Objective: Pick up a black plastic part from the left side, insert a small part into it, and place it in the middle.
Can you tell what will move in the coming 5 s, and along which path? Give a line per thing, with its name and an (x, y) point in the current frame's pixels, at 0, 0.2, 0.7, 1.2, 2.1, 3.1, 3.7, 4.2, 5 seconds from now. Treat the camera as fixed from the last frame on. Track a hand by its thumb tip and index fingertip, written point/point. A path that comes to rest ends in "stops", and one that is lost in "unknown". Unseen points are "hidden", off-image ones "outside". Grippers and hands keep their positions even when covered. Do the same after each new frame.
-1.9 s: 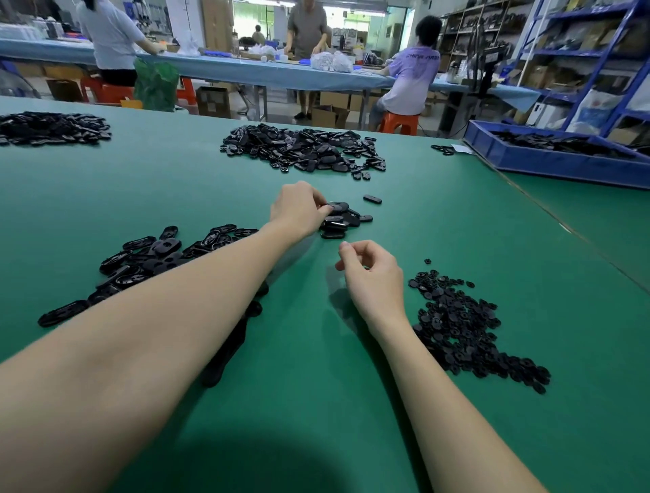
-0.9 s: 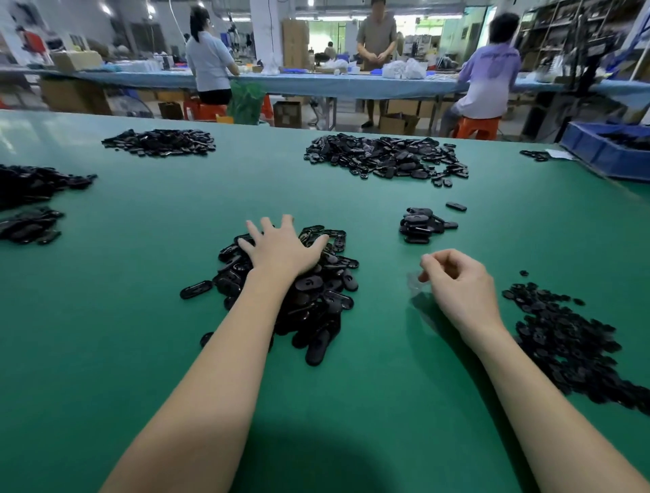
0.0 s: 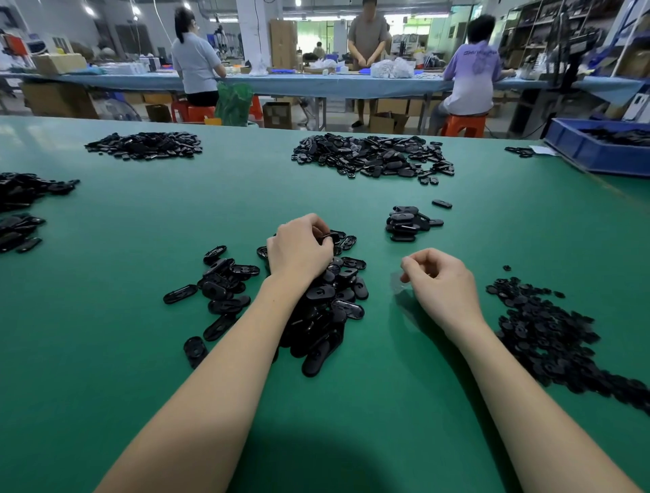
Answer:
black oval plastic shell: hidden hidden (346, 228) (425, 256) (440, 273) (434, 270) (427, 263) (419, 251) (426, 250)
small black round insert: hidden hidden hidden hidden hidden (458, 289) (439, 262) (426, 253) (431, 254)
left hand: (325, 235)/(326, 231) (322, 235)/(330, 234) (346, 226)/(354, 220) (431, 264)/(435, 242) (443, 283)/(445, 269) (441, 279)/(441, 267) (425, 264)/(431, 256) (415, 252)/(418, 237) (425, 259)/(424, 241)
right hand: (408, 260)/(404, 272) (407, 260)/(403, 272) (407, 259)/(403, 271) (438, 241)/(440, 248) (520, 252)/(512, 266) (460, 287)/(458, 283) (443, 258)/(443, 260) (430, 258)/(432, 254) (433, 258)/(435, 257)

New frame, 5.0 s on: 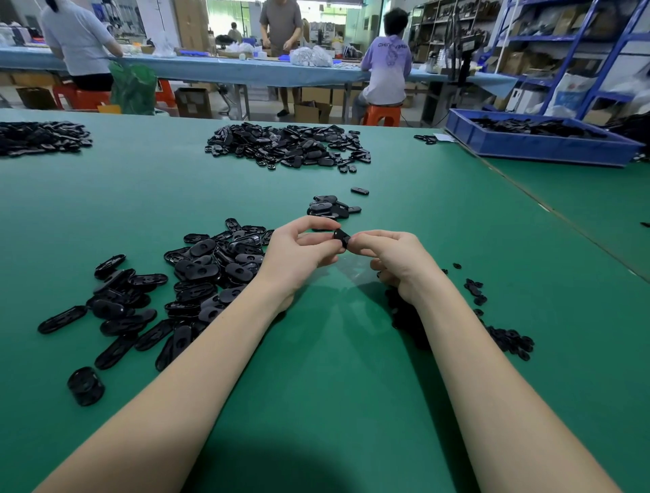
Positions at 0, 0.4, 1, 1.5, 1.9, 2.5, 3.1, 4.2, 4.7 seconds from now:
black oval plastic shell: (341, 238) (341, 239) (339, 237) (339, 240) (339, 242) (330, 234) (331, 237) (329, 239) (318, 218)
left hand: (340, 246)/(338, 229) (340, 248)/(337, 232) (335, 247)/(332, 231) (336, 252)/(332, 234) (338, 253)/(336, 236) (329, 243)/(332, 231) (331, 246)/(331, 235) (330, 247)/(331, 237) (318, 223)/(314, 214)
right hand: (349, 245)/(350, 243) (348, 246)/(349, 245) (350, 243)/(351, 243) (348, 243)/(351, 242) (344, 245)/(350, 244) (331, 239)/(338, 240) (335, 242)/(343, 247) (333, 244)/(338, 247) (343, 226)/(338, 232)

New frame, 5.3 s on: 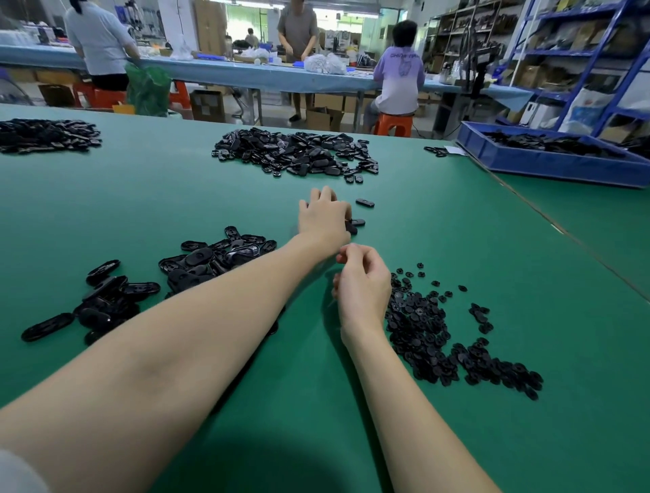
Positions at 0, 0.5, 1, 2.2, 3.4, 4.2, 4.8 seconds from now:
small black round insert: hidden hidden hidden (382, 277) (353, 254) (351, 254) hidden
left hand: (346, 226)/(350, 214) (296, 227)/(293, 217) (268, 248)/(266, 248) (332, 256)/(339, 257) (332, 249)/(334, 253) (333, 261)/(342, 251) (336, 260)/(344, 253)
right hand: (348, 246)/(335, 255) (341, 249)/(329, 261) (341, 248)/(329, 262) (386, 268)/(381, 268) (358, 246)/(355, 249) (354, 254)/(356, 253) (348, 256)/(359, 251)

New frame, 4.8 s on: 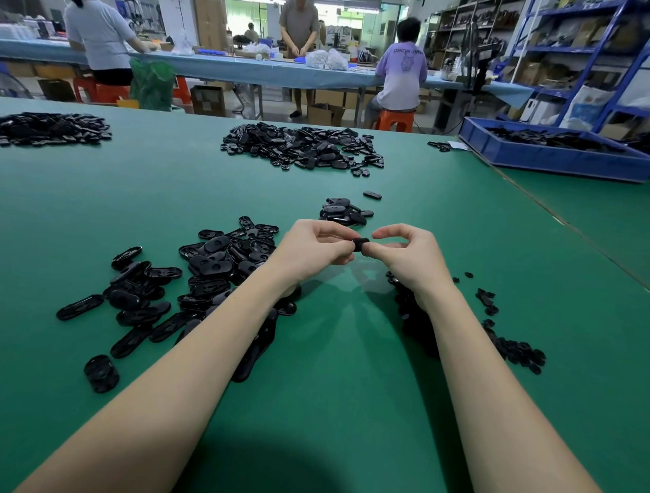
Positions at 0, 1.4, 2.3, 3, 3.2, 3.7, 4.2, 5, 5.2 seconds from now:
black oval plastic shell: (360, 244) (353, 247) (317, 240) (340, 202) (342, 200) hidden hidden hidden hidden
black oval plastic shell: hidden hidden hidden hidden hidden hidden hidden (319, 238) (339, 233)
left hand: (350, 246)/(358, 240) (353, 258)/(357, 249) (314, 245)/(317, 236) (348, 207)/(343, 201) (350, 202)/(343, 196) (327, 225)/(328, 230) (293, 258)/(312, 256) (316, 227)/(329, 223) (325, 235)/(335, 223)
right hand: (361, 243)/(371, 238) (356, 253)/(367, 256) (347, 232)/(345, 241) (347, 234)/(338, 256) (346, 236)/(339, 257) (342, 237)/(335, 257) (336, 240)/(331, 259) (346, 231)/(343, 233) (349, 234)/(344, 234)

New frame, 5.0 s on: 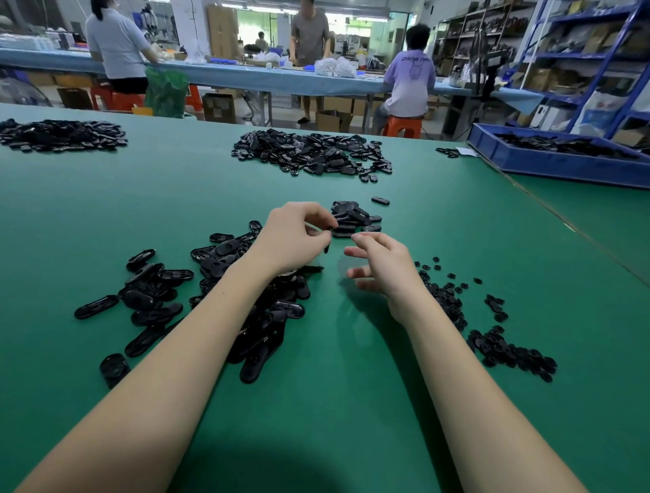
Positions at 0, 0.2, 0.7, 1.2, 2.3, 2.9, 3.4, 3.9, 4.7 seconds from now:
black oval plastic shell: (328, 242) (348, 238) (359, 249) (361, 249) (365, 247) (367, 247) (368, 251) (368, 241) (364, 247)
small black round insert: hidden hidden hidden (396, 277) (373, 246) (374, 246) hidden hidden hidden
left hand: (325, 232)/(337, 228) (334, 239)/(344, 228) (352, 253)/(359, 243) (350, 255)/(361, 244) (354, 254)/(363, 241) (360, 257)/(365, 244) (358, 257)/(367, 247) (368, 252)/(370, 242) (364, 255)/(364, 247)
right hand: (354, 236)/(351, 238) (357, 239)/(353, 239) (401, 251)/(396, 255) (399, 274)/(398, 275) (376, 247)/(378, 246) (375, 250)/(378, 248) (372, 253)/(378, 245) (368, 246)/(375, 250) (369, 254)/(376, 254)

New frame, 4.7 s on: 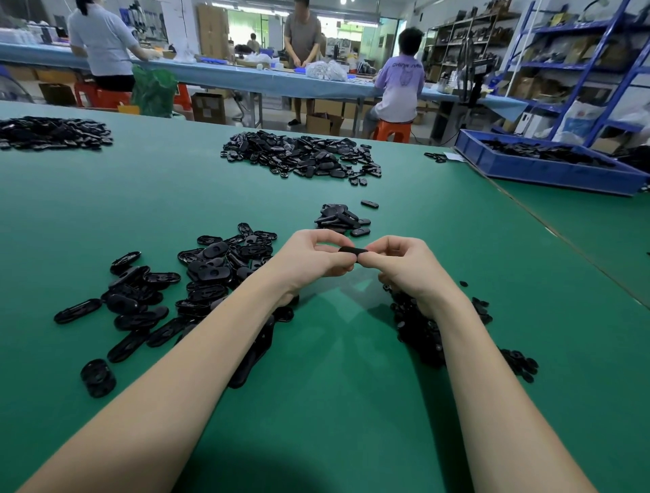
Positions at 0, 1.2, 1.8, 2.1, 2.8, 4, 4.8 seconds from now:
black oval plastic shell: (352, 250) (331, 243) (333, 208) (335, 208) hidden hidden hidden
black oval plastic shell: hidden (306, 271) (306, 271) (306, 271) (306, 272) (347, 259) (350, 257)
small black round insert: hidden hidden hidden hidden hidden (387, 285) (364, 256)
left hand: (353, 259)/(353, 251) (326, 250)/(329, 241) (336, 204)/(332, 201) (334, 207)/(329, 205) (307, 264)/(319, 263) (331, 263)/(348, 251) (339, 262)/(346, 250)
right hand: (357, 257)/(365, 258) (350, 234)/(350, 241) (353, 245)/(344, 251) (351, 246)/(343, 253) (344, 251)/(338, 260) (393, 280)/(389, 280) (365, 257)/(369, 253)

